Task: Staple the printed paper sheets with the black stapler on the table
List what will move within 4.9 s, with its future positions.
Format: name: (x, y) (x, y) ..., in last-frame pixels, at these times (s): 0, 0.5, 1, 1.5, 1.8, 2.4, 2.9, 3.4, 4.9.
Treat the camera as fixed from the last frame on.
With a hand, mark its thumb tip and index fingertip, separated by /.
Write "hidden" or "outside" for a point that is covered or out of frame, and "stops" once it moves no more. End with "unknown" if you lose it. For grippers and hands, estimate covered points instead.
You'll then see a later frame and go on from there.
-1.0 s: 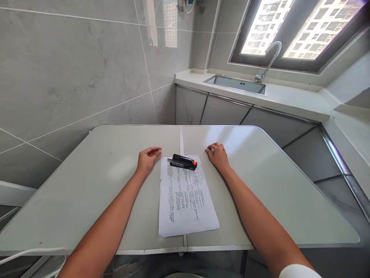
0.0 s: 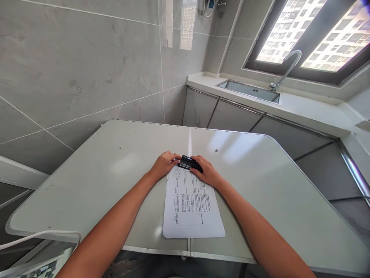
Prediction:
black stapler with orange button: (190, 164) (191, 163) (193, 168) (226, 164) (229, 186) (220, 183) (218, 182) (214, 169) (158, 181)
printed paper sheets: (191, 200) (191, 200) (191, 200) (192, 197) (192, 195) (192, 195) (191, 194) (191, 195) (217, 207)
left hand: (179, 161)/(181, 160) (177, 163)/(180, 164) (179, 167)/(181, 165) (189, 184)/(194, 172) (188, 182)/(193, 171) (189, 183)/(193, 171) (189, 183)/(193, 171) (185, 166)/(185, 160) (159, 145)/(160, 148)
right hand: (192, 169)/(189, 159) (192, 168)/(189, 159) (194, 171)/(191, 165) (226, 167)/(225, 159) (230, 187)/(226, 179) (225, 184)/(215, 177) (225, 186)/(211, 178) (220, 173)/(217, 160) (200, 170)/(200, 153)

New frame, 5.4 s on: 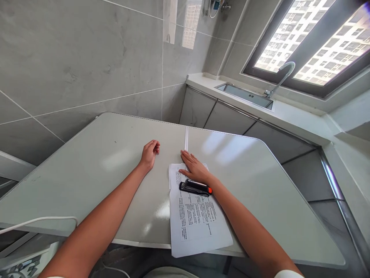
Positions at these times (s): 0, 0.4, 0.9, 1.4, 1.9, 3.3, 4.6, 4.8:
printed paper sheets: (197, 210) (183, 206) (164, 200) (158, 194) stops
left hand: (158, 142)/(158, 146) (158, 142)/(158, 146) (143, 137)/(144, 141) (147, 138)/(148, 143) (166, 153)/(165, 155) (168, 156)/(167, 157) (168, 155)/(166, 156) (166, 154)/(166, 154)
right hand: (180, 171)/(180, 154) (167, 166)/(169, 151) (156, 156)/(164, 145) (181, 154)/(180, 152) (179, 164)/(180, 157) (180, 166)/(175, 167) (176, 177)/(176, 173) (177, 172)/(174, 170)

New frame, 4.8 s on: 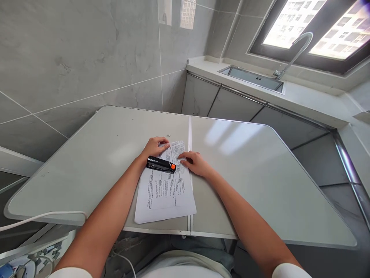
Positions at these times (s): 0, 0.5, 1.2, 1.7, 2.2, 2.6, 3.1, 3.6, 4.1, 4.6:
black stapler with orange button: (161, 164) (161, 164) (161, 164) (186, 164) (190, 150) (189, 149) (190, 150) (182, 151) (190, 150) (191, 150)
printed paper sheets: (165, 184) (172, 184) (188, 184) stops
left hand: (170, 145)/(169, 145) (159, 134)/(159, 137) (165, 140)/(166, 143) (173, 154)/(175, 154) (177, 157)/(177, 152) (177, 155)/(174, 153) (178, 156)/(178, 147) (169, 139)/(175, 141) (164, 137)/(166, 135) (181, 154)/(181, 146)
right hand: (182, 162)/(178, 160) (194, 168)/(188, 166) (206, 165)/(202, 163) (187, 169)/(186, 164) (192, 154)/(193, 147) (196, 152)/(198, 153) (191, 153)/(189, 148) (188, 159)/(179, 158) (192, 153)/(192, 149) (189, 157)/(181, 153)

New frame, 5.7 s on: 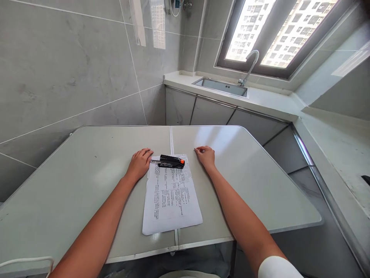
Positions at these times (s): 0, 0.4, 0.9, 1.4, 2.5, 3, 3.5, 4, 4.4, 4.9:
black stapler with orange button: (171, 162) (171, 162) (169, 162) (169, 162) (172, 162) (172, 169) (193, 152) (199, 174) (195, 172) (191, 173)
printed paper sheets: (171, 195) (171, 195) (171, 195) (171, 195) (171, 195) (171, 195) (173, 193) (172, 186) (169, 188) (169, 189)
left hand: (150, 158)/(155, 153) (147, 156)/(150, 157) (156, 155)/(154, 153) (156, 160)/(157, 160) (155, 163)/(156, 164) (161, 169)/(160, 166) (167, 176)/(170, 167) stops
right hand: (197, 149)/(196, 149) (196, 150)/(193, 150) (171, 167)/(167, 156) (171, 166)/(168, 157) (173, 165)/(169, 157) (172, 171)/(169, 165) (193, 155)/(193, 148) (201, 178)/(195, 170) (199, 175)/(190, 168) (197, 174)/(189, 168)

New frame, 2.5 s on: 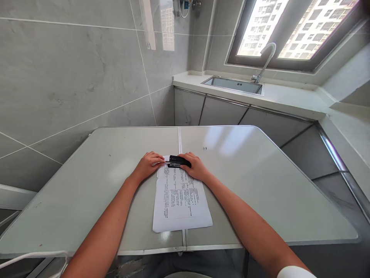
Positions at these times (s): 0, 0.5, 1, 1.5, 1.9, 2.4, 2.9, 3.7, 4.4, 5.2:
black stapler with orange button: (179, 162) (180, 169) (201, 152) (207, 175) (203, 174) (198, 174) (197, 175) (203, 169) (167, 180) (192, 169)
printed paper sheets: (180, 195) (180, 195) (180, 193) (179, 187) (177, 188) (176, 189) (176, 189) (176, 189) (177, 190) (211, 193)
left hand: (164, 163)/(165, 164) (169, 169)/(168, 166) (175, 176)/(178, 168) (173, 173)/(176, 165) (172, 175)/(176, 167) (173, 175)/(176, 167) (173, 175)/(175, 167) (172, 172)/(174, 166) (148, 149)/(151, 152) (130, 148)/(131, 161)
right hand: (181, 165)/(177, 157) (180, 172)/(177, 165) (201, 156)/(201, 149) (209, 180)/(203, 171) (207, 176)/(198, 169) (205, 175)/(196, 169) (205, 175)/(194, 171) (212, 171)/(208, 166) (177, 186)/(173, 181) (217, 162)/(213, 154)

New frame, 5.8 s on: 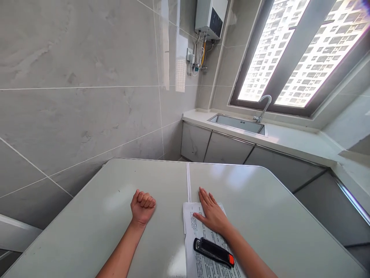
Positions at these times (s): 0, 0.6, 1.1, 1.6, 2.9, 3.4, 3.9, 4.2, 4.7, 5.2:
black stapler with orange button: (214, 253) (214, 253) (214, 253) (214, 253) (214, 253) (214, 253) (183, 249) (186, 220) (190, 219) (189, 214)
printed paper sheets: (212, 246) (188, 254) (159, 245) (157, 243) (171, 251) (186, 251) stops
left hand: (139, 188)/(141, 203) (136, 189)/(140, 204) (134, 189)/(133, 201) (120, 190)/(123, 202) (130, 190)/(133, 203) (169, 200)/(166, 208) (173, 211)/(178, 206) (172, 210)/(177, 205) (177, 214)/(179, 207) (179, 214)/(178, 208)
right hand: (194, 214)/(197, 190) (171, 211)/(175, 191) (153, 199)/(159, 184) (174, 196)/(175, 193) (200, 223)/(193, 225) (209, 218)/(207, 220) (193, 226)/(189, 217) (196, 209)/(190, 201) (195, 208)/(195, 201) (195, 208)/(198, 201)

